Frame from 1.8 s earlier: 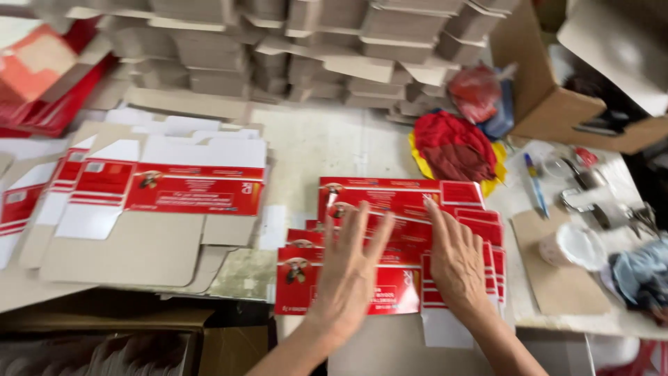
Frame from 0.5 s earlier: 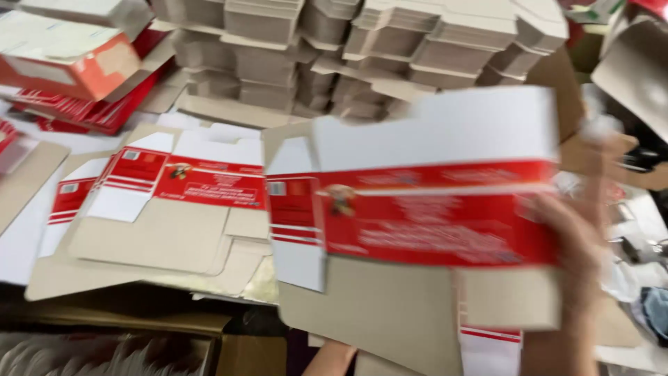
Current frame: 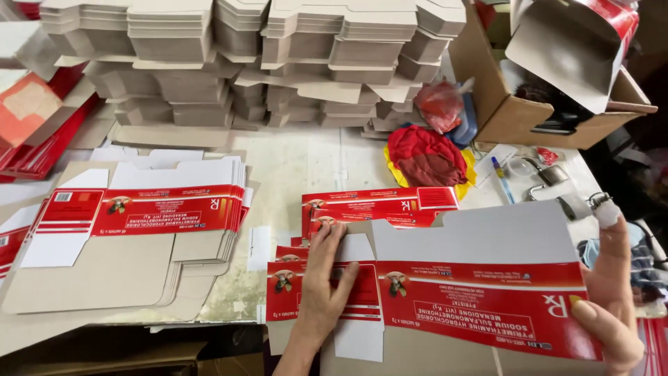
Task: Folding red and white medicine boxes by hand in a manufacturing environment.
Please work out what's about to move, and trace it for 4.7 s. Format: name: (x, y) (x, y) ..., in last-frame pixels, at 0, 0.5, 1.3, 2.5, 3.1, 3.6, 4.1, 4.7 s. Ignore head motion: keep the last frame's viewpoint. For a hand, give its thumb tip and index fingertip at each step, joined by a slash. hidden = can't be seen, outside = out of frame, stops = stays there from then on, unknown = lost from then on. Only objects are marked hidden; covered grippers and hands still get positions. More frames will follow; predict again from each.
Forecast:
red and white medicine box blank: (459, 308) (366, 306) (374, 296) (385, 291) (389, 294) (388, 293) (389, 290) (388, 295)
stack of folded red medicine boxes: (360, 235) (392, 235) stops
left hand: (350, 261)/(335, 224) (280, 272)/(290, 248) (308, 270)/(264, 229) (365, 307)/(317, 254) (365, 309)/(319, 254) (366, 307)/(320, 254) (377, 302)/(331, 278) (385, 316)/(358, 276)
right hand: (557, 279)/(611, 214) (431, 265)/(454, 209) (430, 266)/(454, 221) (501, 243)/(507, 216) (493, 251)/(480, 237) (496, 261)/(477, 247) (368, 273)/(336, 248) (440, 269)/(483, 227)

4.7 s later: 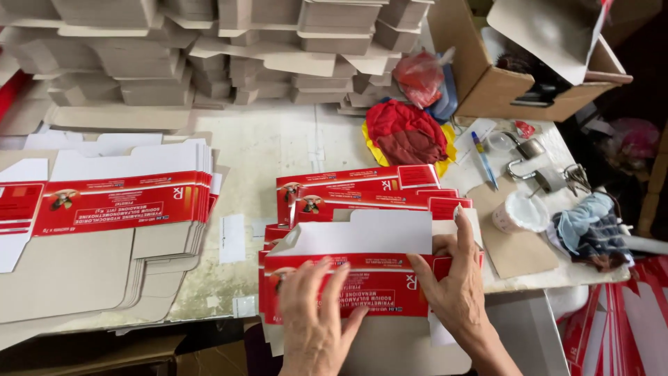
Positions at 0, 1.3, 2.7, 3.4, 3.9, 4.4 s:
red and white medicine box blank: (365, 287) (398, 306) (353, 287) (351, 301) (359, 305) (362, 309)
stack of folded red medicine boxes: (365, 219) (365, 219) (365, 246) (361, 269) (368, 286) (376, 294)
left hand: (364, 305)/(334, 266) (402, 300)/(386, 298) (333, 277)/(318, 258) (346, 296)/(324, 206) (345, 301)/(331, 230) (343, 320)/(333, 273)
right hand: (419, 254)/(463, 209) (380, 247)/(342, 195) (409, 240)/(416, 202) (350, 236)/(351, 185) (401, 296)/(380, 200) (426, 321)/(365, 229)

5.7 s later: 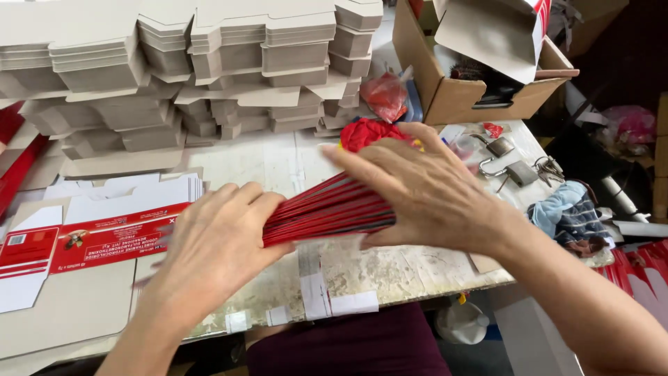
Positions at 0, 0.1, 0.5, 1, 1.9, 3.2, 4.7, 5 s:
red and white medicine box blank: (324, 238) (319, 237) (312, 230) (322, 244) (306, 265) (286, 261) (327, 272) (304, 278)
stack of folded red medicine boxes: (324, 211) (319, 206) (312, 188) (322, 214) (306, 220) (291, 215) (327, 217) (307, 227)
left hand: (296, 250)/(275, 216) (287, 249)/(273, 189) (294, 236)/(270, 148) (305, 253)/(294, 206) (228, 272)/(192, 192) (230, 295)/(146, 220) (156, 301)/(180, 243) (169, 352)/(173, 237)
right hand: (354, 255)/(332, 141) (373, 247)/(358, 126) (458, 128)/(423, 94) (372, 250)/(353, 141) (398, 246)/(380, 137) (390, 225)/(384, 140) (403, 225)/(413, 137) (406, 226)/(413, 139)

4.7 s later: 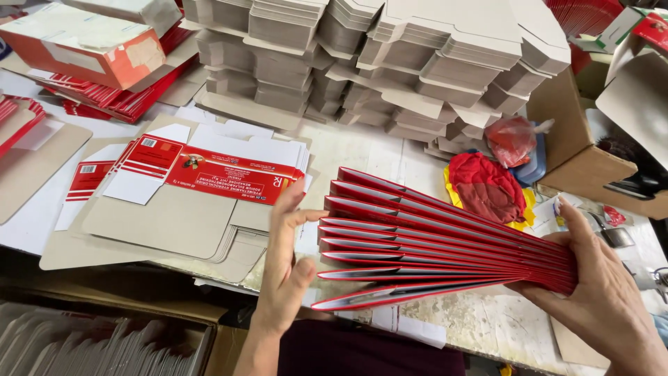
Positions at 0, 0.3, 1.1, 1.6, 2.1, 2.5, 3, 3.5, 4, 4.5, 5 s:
red and white medicine box blank: (417, 296) (420, 297) (408, 283) (412, 288) (422, 291) (421, 283) (420, 283) (373, 285) hidden hidden hidden
red and white medicine box blank: (204, 188) (204, 188) (204, 188) (204, 188) (204, 188) (217, 182) (239, 171) (332, 223) (446, 285) (403, 296) (395, 301)
stack of folded red medicine boxes: (438, 242) (441, 249) (407, 273) (411, 279) (425, 283) (426, 277) (424, 275) (405, 294) stops
left hand: (313, 263)/(322, 213) (313, 316)/(317, 205) (359, 233)/(338, 187) (417, 247)/(405, 241) (419, 261)/(420, 249) (419, 256)/(422, 243) (418, 249)/(410, 234) (369, 225)/(366, 191) (341, 234)/(370, 219) (314, 238)/(344, 243) (342, 257)/(312, 204)
right hand: (517, 286)/(569, 203) (520, 288)/(571, 206) (459, 273)/(467, 204) (442, 244)/(448, 176) (265, 191)/(297, 136) (301, 173)/(326, 134) (336, 155)/(357, 116) unknown

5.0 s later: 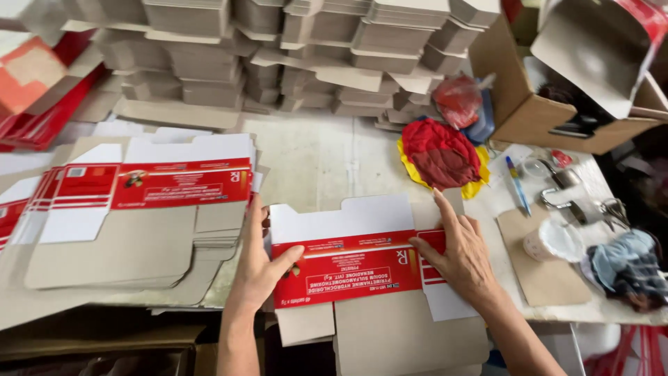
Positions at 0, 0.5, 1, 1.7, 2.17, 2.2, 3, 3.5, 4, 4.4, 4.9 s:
red and white medicine box blank: (360, 277) (383, 276) (375, 287) (371, 286) (373, 288) (372, 288) (388, 288) (373, 291) (386, 314) (422, 319) (420, 314)
left hand: (301, 244)/(260, 196) (355, 279)/(308, 230) (344, 289)/(317, 235) (351, 292)/(317, 242) (353, 290)/(309, 250) (352, 292)/(309, 254) (364, 291)/(321, 271) (365, 283)/(375, 244) (383, 259)/(379, 245) (415, 321)/(399, 325) (405, 299)/(393, 294)
right hand: (416, 241)/(445, 192) (425, 244)/(464, 193) (581, 253)/(557, 233) (501, 246)/(480, 235) (582, 251)/(552, 235) (583, 256)/(553, 238) (366, 261)/(333, 246) (445, 258)/(493, 222) (430, 319)/(437, 243) (412, 266)/(392, 191) (450, 267)/(426, 206)

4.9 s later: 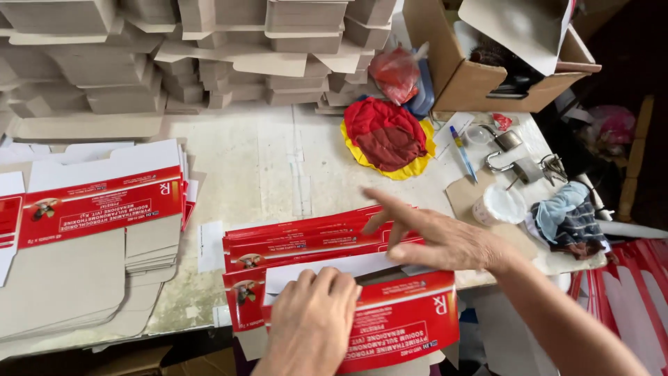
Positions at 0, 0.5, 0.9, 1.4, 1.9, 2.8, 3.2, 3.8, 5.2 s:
red and white medicine box blank: (365, 308) (321, 282) (334, 294) (334, 306) (345, 285) (338, 261) (322, 276) (325, 271) (348, 259)
stack of folded red medicine boxes: (324, 251) (325, 251) (335, 268) (341, 285) (337, 246) (323, 231) (320, 236) (325, 225) (325, 217)
left hand: (355, 291)/(345, 287) (314, 285)/(288, 208) (320, 295)/(307, 230) (323, 310)/(307, 249) (322, 300)/(301, 237) (321, 272)/(297, 226) (233, 312)/(211, 198) (228, 290)/(116, 203) (246, 282)/(214, 261)
right hand: (391, 255)/(367, 192) (362, 239)/(363, 188) (372, 290)/(343, 200) (385, 302)/(348, 208) (408, 279)/(367, 162) (352, 266)/(343, 160) (413, 263)/(412, 143) (421, 252)/(460, 123) (450, 249)/(549, 120)

